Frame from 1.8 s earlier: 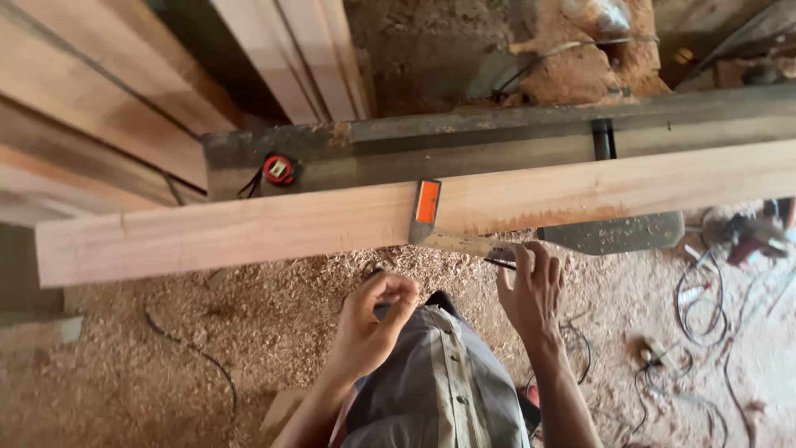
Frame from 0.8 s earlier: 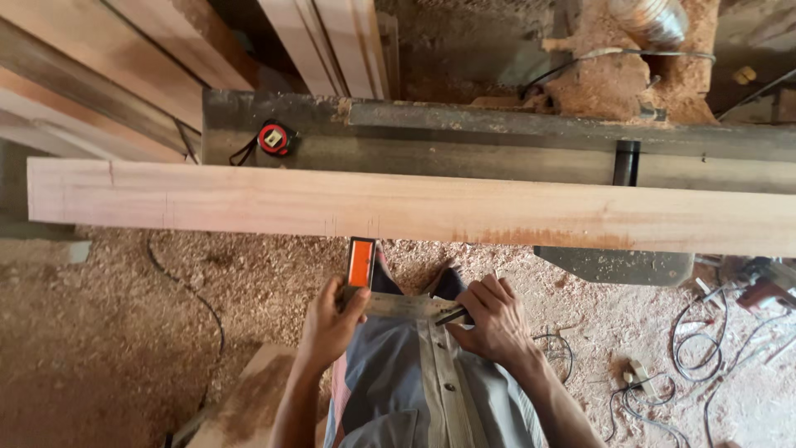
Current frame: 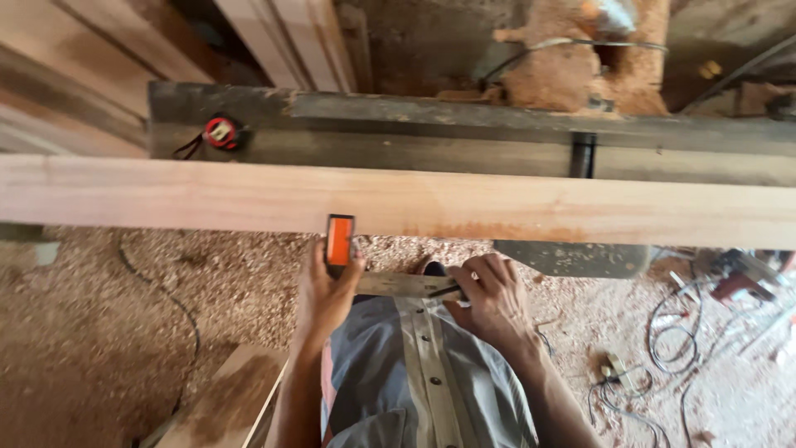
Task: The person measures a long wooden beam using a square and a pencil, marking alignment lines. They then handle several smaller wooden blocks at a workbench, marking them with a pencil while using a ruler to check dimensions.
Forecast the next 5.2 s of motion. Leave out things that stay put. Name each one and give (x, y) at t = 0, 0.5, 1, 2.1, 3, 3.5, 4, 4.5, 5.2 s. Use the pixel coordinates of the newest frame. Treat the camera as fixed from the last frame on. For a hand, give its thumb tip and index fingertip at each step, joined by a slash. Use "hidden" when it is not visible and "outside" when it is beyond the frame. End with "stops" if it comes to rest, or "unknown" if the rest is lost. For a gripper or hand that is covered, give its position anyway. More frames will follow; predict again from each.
metal try square with orange handle: (379, 284) (399, 251) (424, 242) (428, 236) (427, 233) (427, 233) (428, 231) (428, 232) (420, 232)
black pencil: (445, 291) (530, 273) (534, 268) (537, 261) (538, 262) (538, 261) (541, 261) (540, 264) (587, 247)
left hand: (359, 256)/(342, 246) (356, 235)/(325, 223) (376, 222)/(340, 210) (394, 228)/(324, 203) (396, 221)/(334, 194) (396, 222)/(333, 196) (393, 218)/(332, 198) (396, 217)/(342, 199) (392, 216)/(332, 197)
right hand: (448, 295)/(455, 273) (524, 265)/(528, 245) (529, 252)/(533, 235) (529, 247)/(531, 236) (527, 248)/(531, 236) (527, 247)/(530, 236) (528, 246)/(533, 234) (528, 249)/(533, 237) (571, 240)/(555, 248)

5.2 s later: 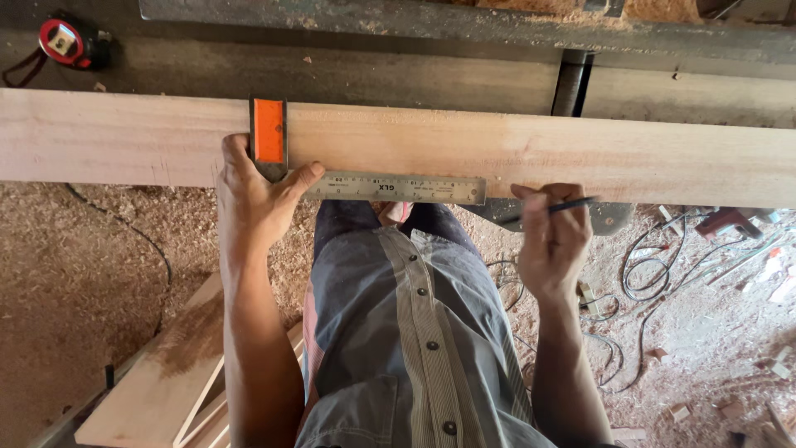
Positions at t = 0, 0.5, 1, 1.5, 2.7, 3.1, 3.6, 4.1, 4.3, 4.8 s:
black pencil: (553, 208) (485, 178) (489, 176) (489, 179) (494, 179) (493, 181) (491, 181) (513, 167) (523, 160) (558, 186)
left hand: (317, 169)/(246, 146) (323, 166)/(253, 140) (322, 166)/(255, 144) (324, 166)/(255, 143) (324, 167)/(253, 142) (324, 165)/(252, 141) (324, 165)/(253, 142) (319, 165)/(245, 136) (317, 163)/(239, 133) (307, 157)/(235, 133)
right hand: (534, 199)/(516, 207) (448, 171)/(445, 172) (452, 170)/(450, 170) (453, 172)/(449, 170) (459, 175)/(454, 172) (457, 175)/(452, 171) (457, 174)/(451, 172) (478, 161)/(470, 162) (494, 153)/(481, 155) (538, 156)/(522, 146)

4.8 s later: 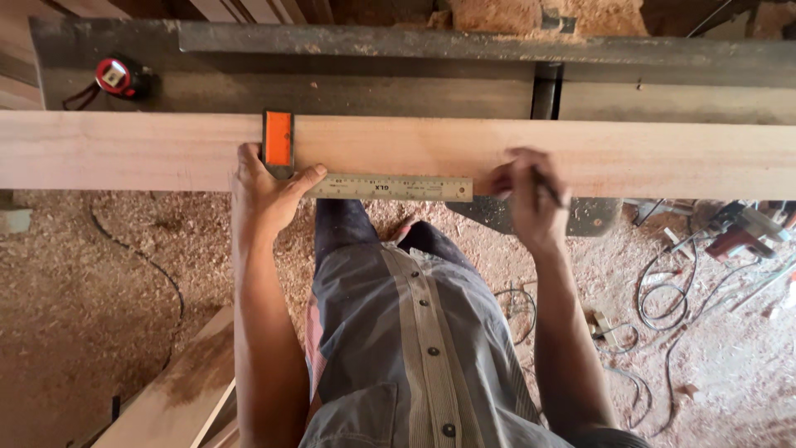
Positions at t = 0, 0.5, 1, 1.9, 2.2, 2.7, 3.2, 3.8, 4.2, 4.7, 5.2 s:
metal try square with orange handle: (356, 187) (347, 189) (336, 190) (203, 204) (297, 178) (424, 210) (413, 201) (403, 189) (444, 167) (451, 191) outside
black pencil: (545, 184) (506, 181) (502, 181) (406, 258) (396, 251) (510, 447) outside hidden hidden hidden hidden
left hand: (322, 170)/(260, 152) (321, 169)/(254, 147) (318, 171)/(252, 146) (291, 156)/(272, 121) (348, 110)/(331, 72) (357, 123)/(348, 88) (339, 107)/(333, 83) (358, 71)/(347, 49) (431, 27)/outside (447, 48)/(434, 27) (426, 344)/(429, 338)
right hand: (524, 158)/(510, 151) (498, 163)/(493, 147) (495, 160)/(490, 145) (386, 234)/(378, 223) (385, 235)/(388, 215) (560, 332)/(557, 325) outside outside outside outside outside

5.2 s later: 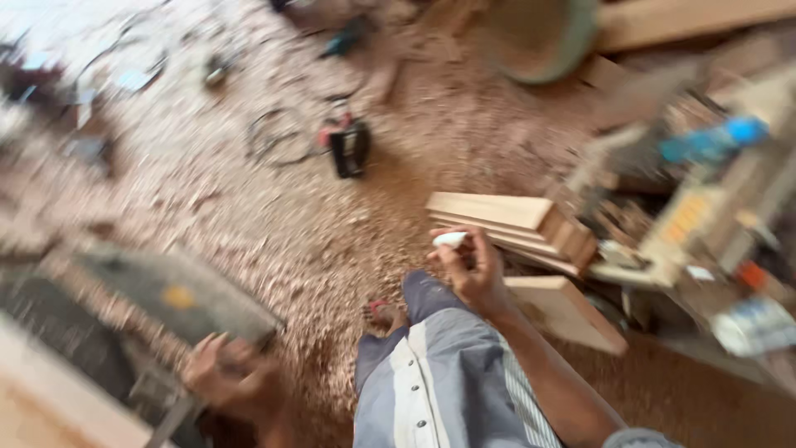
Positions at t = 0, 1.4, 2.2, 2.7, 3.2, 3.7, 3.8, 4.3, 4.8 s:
black pencil: hidden (593, 331) hidden hidden hidden hidden hidden hidden (222, 330)
small white glue bottle: (450, 239) (637, 313) (621, 300) (604, 312) (654, 229) hidden hidden hidden hidden
left hand: (229, 341)/(225, 340) (627, 239)/(615, 245) (614, 259)/(602, 256) (608, 288)/(606, 291) (557, 298)/(556, 273) (451, 308)/(446, 294) (429, 306)/(422, 292) (344, 331)/(341, 322) outside
right hand: (444, 246)/(445, 236) (622, 313)/(630, 306) (599, 297)/(611, 279) (577, 302)/(577, 283) (634, 227)/(645, 219) (626, 242)/(634, 242) (617, 252)/(624, 251) (432, 287)/(435, 278) (219, 332)/(214, 323)

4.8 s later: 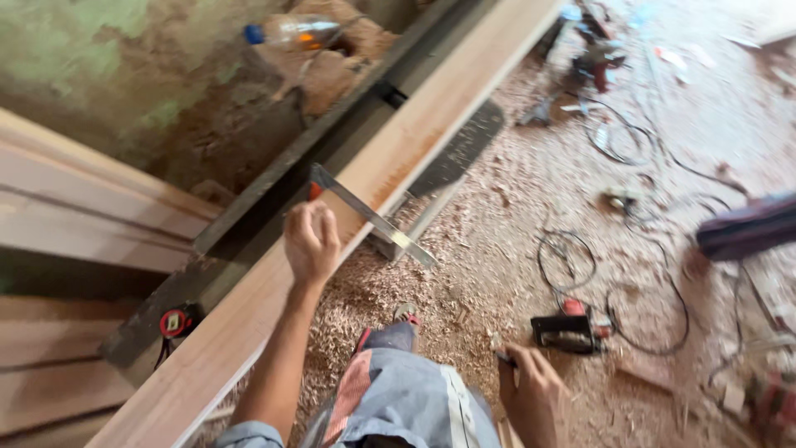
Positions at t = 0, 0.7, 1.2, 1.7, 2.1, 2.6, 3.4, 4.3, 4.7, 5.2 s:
metal try square with orange handle: (357, 204) (389, 175) (408, 132) (478, 112) (473, 140) (388, 169) (385, 181) stops
black pencil: (505, 358) (532, 183) (563, 119) (521, 108) (515, 106) (474, 167) (475, 148) (449, 149) (424, 152) (432, 149)
left hand: (327, 210)/(324, 209) (343, 136)/(341, 145) (360, 96)/(357, 110) (447, 66)/(440, 60) (443, 117)/(411, 112) (347, 156)/(329, 169) (355, 151)/(335, 157) (358, 151)/(333, 154) stops
right hand: (503, 358)/(508, 349) (530, 185)/(526, 179) (557, 120)/(554, 118) (513, 111)/(505, 103) (510, 113)/(505, 108) (468, 177)/(477, 181) (464, 146)/(468, 164) (441, 152)/(434, 152) (417, 156)/(407, 148) (424, 151)/(416, 153)

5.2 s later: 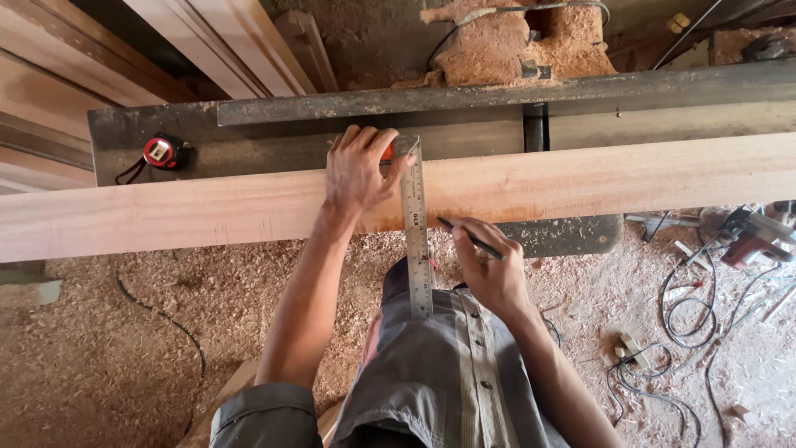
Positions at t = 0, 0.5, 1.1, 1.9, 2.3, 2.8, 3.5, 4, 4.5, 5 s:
metal try square with orange handle: (414, 209) (419, 207) (419, 206) (416, 205) (416, 204) (416, 205) (414, 204) (445, 201) stops
black pencil: (471, 238) (468, 234) (456, 231) (487, 238) (476, 237) (459, 231) (470, 219) (498, 226) (483, 230) (493, 234)
left hand: (412, 156)/(391, 133) (408, 158)/(395, 127) (408, 156)/(397, 127) (405, 152)/(391, 128) (406, 152)/(393, 128) (407, 153)/(394, 127) (406, 151)/(393, 127) (436, 150)/(424, 127) stops
right hand: (461, 234)/(455, 224) (455, 229)/(454, 214) (444, 231)/(441, 212) (474, 230)/(473, 218) (464, 232)/(462, 217) (448, 230)/(447, 211) (458, 215)/(457, 197) (489, 220)/(490, 202) (471, 225)/(472, 208) (483, 225)/(482, 213)

